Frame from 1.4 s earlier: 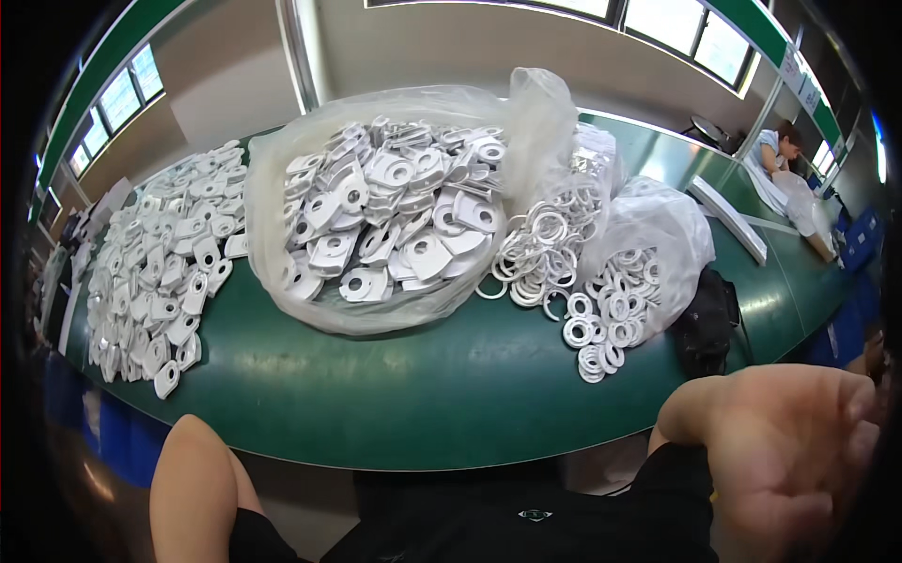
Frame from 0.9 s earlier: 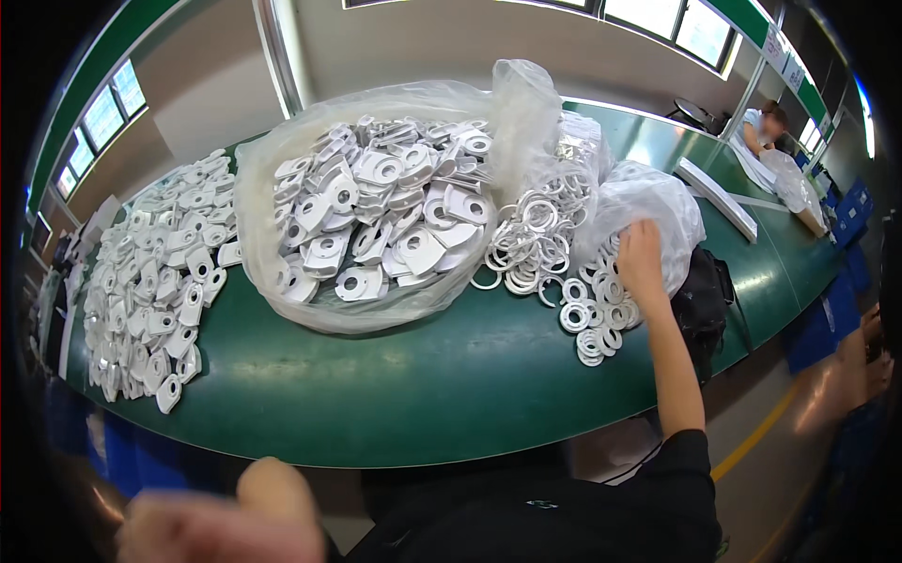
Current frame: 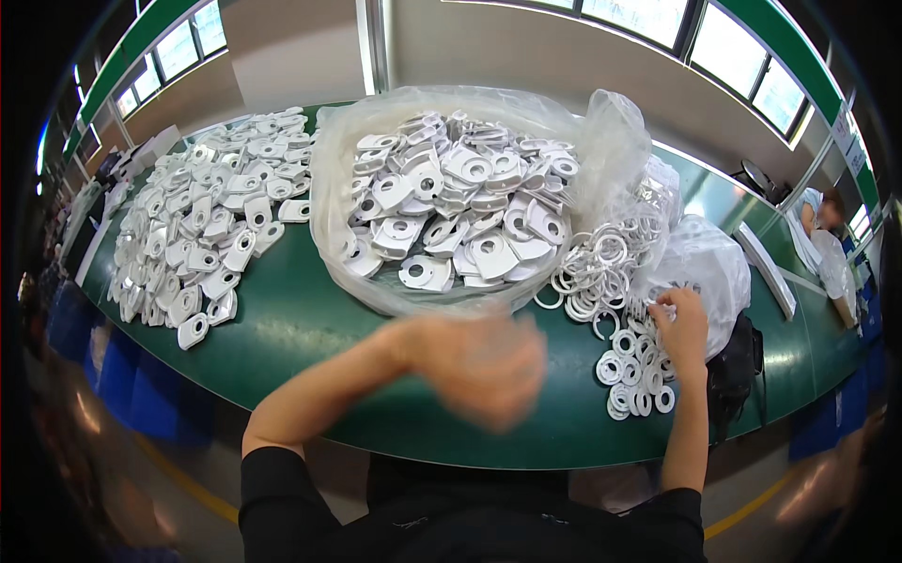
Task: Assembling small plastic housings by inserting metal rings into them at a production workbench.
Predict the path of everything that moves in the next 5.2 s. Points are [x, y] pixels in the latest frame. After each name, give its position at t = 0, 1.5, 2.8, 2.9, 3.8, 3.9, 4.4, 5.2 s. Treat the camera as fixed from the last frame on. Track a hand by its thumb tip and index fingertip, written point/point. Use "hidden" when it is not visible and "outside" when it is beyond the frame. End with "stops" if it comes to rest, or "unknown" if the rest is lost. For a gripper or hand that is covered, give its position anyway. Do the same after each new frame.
white plastic housing: hidden [522, 337] [515, 323] [516, 323] [505, 319] [510, 323] [513, 323] [534, 359]
white round insert ring: hidden [577, 310] [516, 307] [516, 307] [506, 306] [514, 312] [515, 310] [543, 342]
thin white split ring: hidden hidden [642, 252] [646, 255] [542, 329] [548, 333] [552, 316] [544, 339]
left hand: [500, 362]/[513, 367] [521, 322]/[529, 311] [528, 335]/[520, 300] [529, 336]/[520, 299] [528, 332]/[510, 300] [535, 338]/[518, 307] [526, 331]/[512, 303] [541, 356]/[547, 333]
right hand: [658, 309]/[667, 305] [588, 298]/[569, 298] [650, 266]/[644, 258] [656, 268]/[651, 258] [555, 326]/[552, 309] [558, 328]/[553, 312] [565, 311]/[558, 302] [548, 335]/[541, 320]

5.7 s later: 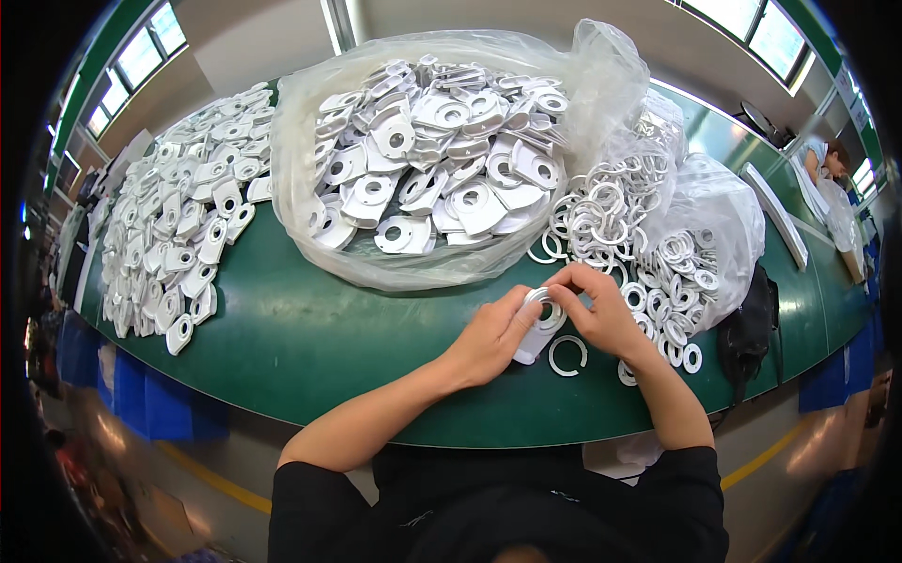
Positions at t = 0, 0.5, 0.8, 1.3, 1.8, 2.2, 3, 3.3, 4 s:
white plastic housing: [537, 327] [532, 299] [545, 300] [535, 323] [542, 283] [537, 299] hidden hidden hidden
white plastic housing: [369, 197] [369, 197] [369, 197] [369, 197] [369, 197] [369, 197] [369, 197] [373, 195] [484, 290]
white round insert ring: [544, 310] [532, 279] [537, 297] [524, 314] [541, 268] [540, 284] hidden hidden hidden
thin white split ring: [544, 305] [532, 276] [537, 295] [524, 312] [541, 267] [540, 283] hidden hidden hidden
thin white split ring: [568, 356] [568, 356] [568, 356] [568, 356] [568, 356] [568, 356] [568, 356] [556, 338] [542, 329]
left hand: [538, 313]/[540, 304] [519, 285]/[525, 289] [518, 285]/[528, 290] [516, 289]/[504, 302] [537, 299]/[527, 284] [529, 326]/[522, 299] [286, 163]/[285, 154] [391, 209]/[366, 173] [492, 253]/[503, 270]
right hand: [552, 293]/[549, 292] [562, 272]/[546, 273] [559, 276]/[546, 276] [541, 301]/[536, 295] [558, 272]/[556, 273] [543, 299]/[558, 279] [568, 363]/[553, 328] [562, 360]/[550, 322] [628, 294]/[628, 279]

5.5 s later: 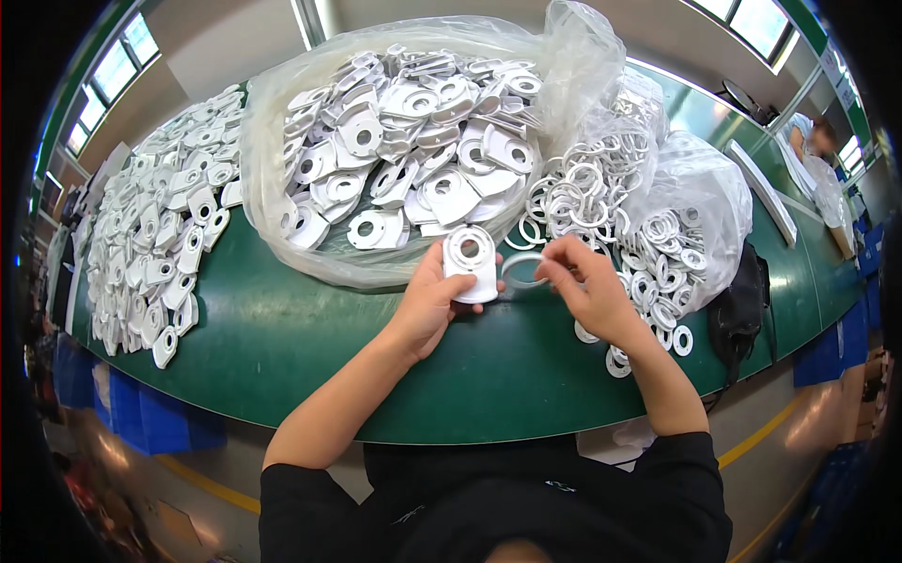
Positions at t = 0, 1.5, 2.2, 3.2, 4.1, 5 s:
white plastic housing: [469, 266] [506, 333] [518, 312] [518, 302] hidden hidden
thin white split ring: [526, 270] [517, 315] [508, 307] [522, 286] hidden hidden
white round insert ring: [469, 248] [517, 318] [508, 310] [522, 287] hidden hidden
left hand: [473, 276]/[475, 243] [504, 297]/[496, 307] [500, 286]/[501, 312] [516, 322]/[504, 280] [200, 150]/[199, 145] [350, 129]/[340, 118]
right hand: [538, 279]/[541, 274] [521, 296]/[522, 292] [523, 291]/[514, 285] [518, 301]/[530, 290] [615, 386]/[639, 326] [594, 277]/[588, 247]

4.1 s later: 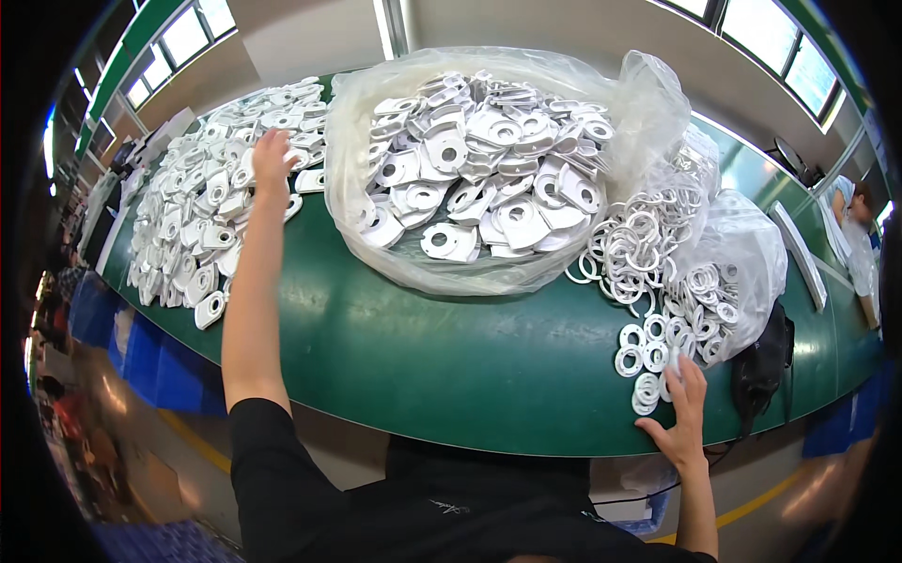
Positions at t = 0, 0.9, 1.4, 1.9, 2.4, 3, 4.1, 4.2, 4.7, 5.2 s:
white plastic housing: hidden [430, 137] [558, 315] [539, 311] [544, 300] [540, 300] [546, 339] [546, 340] [561, 306] [558, 327]
white round insert ring: hidden [621, 314] [568, 294] [541, 292] [545, 283] [543, 284] [557, 324] [556, 327] [554, 302] [547, 321]
thin white split ring: hidden hidden hidden [638, 226] [629, 218] [542, 279] [557, 322] [556, 324] [554, 300] [547, 320]
left hand: [281, 133]/[279, 128] [440, 145]/[430, 133] [539, 284]/[576, 293] [541, 294]/[550, 288] [545, 314]/[551, 279] [532, 320]/[550, 278] [544, 308]/[537, 313] [541, 309]/[534, 314] [532, 291]/[551, 294] [537, 302]/[528, 314]
right hand: [639, 422]/[669, 368] [637, 318]/[636, 289] [577, 286]/[574, 269] [634, 235]/[640, 223] [646, 217]/[641, 208] [578, 304]/[561, 294] [560, 305]/[560, 300] [556, 307]/[561, 301] [568, 282]/[554, 277] [557, 303]/[557, 301]

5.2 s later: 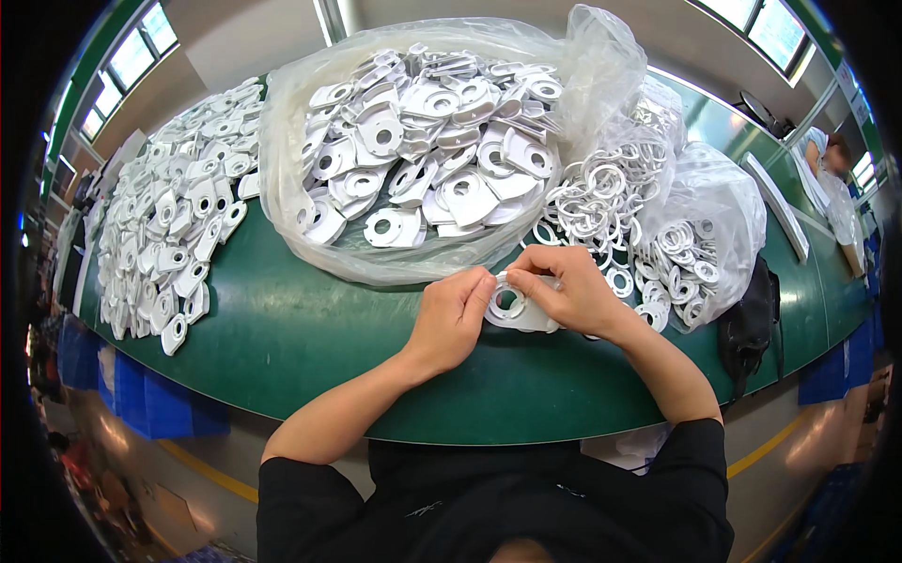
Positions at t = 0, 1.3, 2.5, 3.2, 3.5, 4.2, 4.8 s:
white plastic housing: [393, 228] [393, 228] [497, 293] [465, 266] [470, 266] [490, 273] [490, 278]
white round insert ring: hidden [532, 273] [506, 274] [464, 246] [469, 247] [493, 254] [491, 260]
thin white split ring: hidden hidden hidden [534, 248] [535, 257] [507, 248] [494, 258]
left hand: [492, 280]/[485, 294] [229, 172]/[229, 156] [458, 238]/[514, 253] [469, 253]/[473, 241] [476, 256]/[478, 242] [494, 286]/[495, 243] [491, 276]/[497, 248]
right hand: [513, 279]/[514, 277] [533, 294]/[527, 278] [517, 301]/[508, 252] [532, 270]/[544, 266] [525, 266]/[546, 266] [534, 234]/[528, 244] [518, 256]/[517, 256]

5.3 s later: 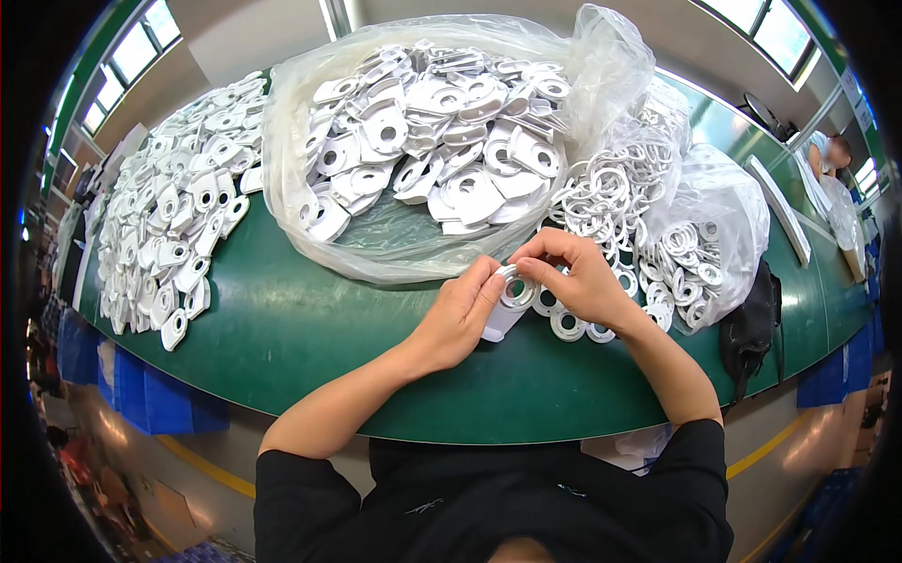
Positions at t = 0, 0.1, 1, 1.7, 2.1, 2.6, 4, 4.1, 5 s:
white plastic housing: [506, 308] [503, 309] [513, 289] [519, 250] [522, 269] [172, 104] hidden hidden hidden
white plastic housing: [474, 196] [474, 196] [474, 196] [474, 196] [474, 196] [474, 196] [516, 269] [522, 259] [503, 266]
white round insert ring: [516, 290] [513, 294] [504, 289] [519, 235] [525, 253] hidden hidden hidden hidden
thin white split ring: [516, 287] [513, 291] [504, 288] [519, 234] [524, 251] hidden hidden hidden hidden
white round insert ring: hidden hidden hidden hidden hidden hidden [529, 252] [535, 246] [493, 239]
left hand: [508, 289]/[504, 281] [502, 283]/[494, 286] [490, 266]/[499, 292] [518, 288]/[503, 263] [507, 305]/[509, 276] [184, 126]/[192, 122] [524, 304]/[506, 221] [525, 300]/[503, 227] [488, 254]/[507, 245]
right hand: [522, 267]/[518, 264] [519, 273]/[519, 270] [521, 266]/[514, 262] [537, 241]/[531, 244] [527, 268]/[525, 248] [537, 261]/[525, 239] [531, 274]/[526, 217] [537, 267]/[533, 214] [584, 228]/[576, 204]

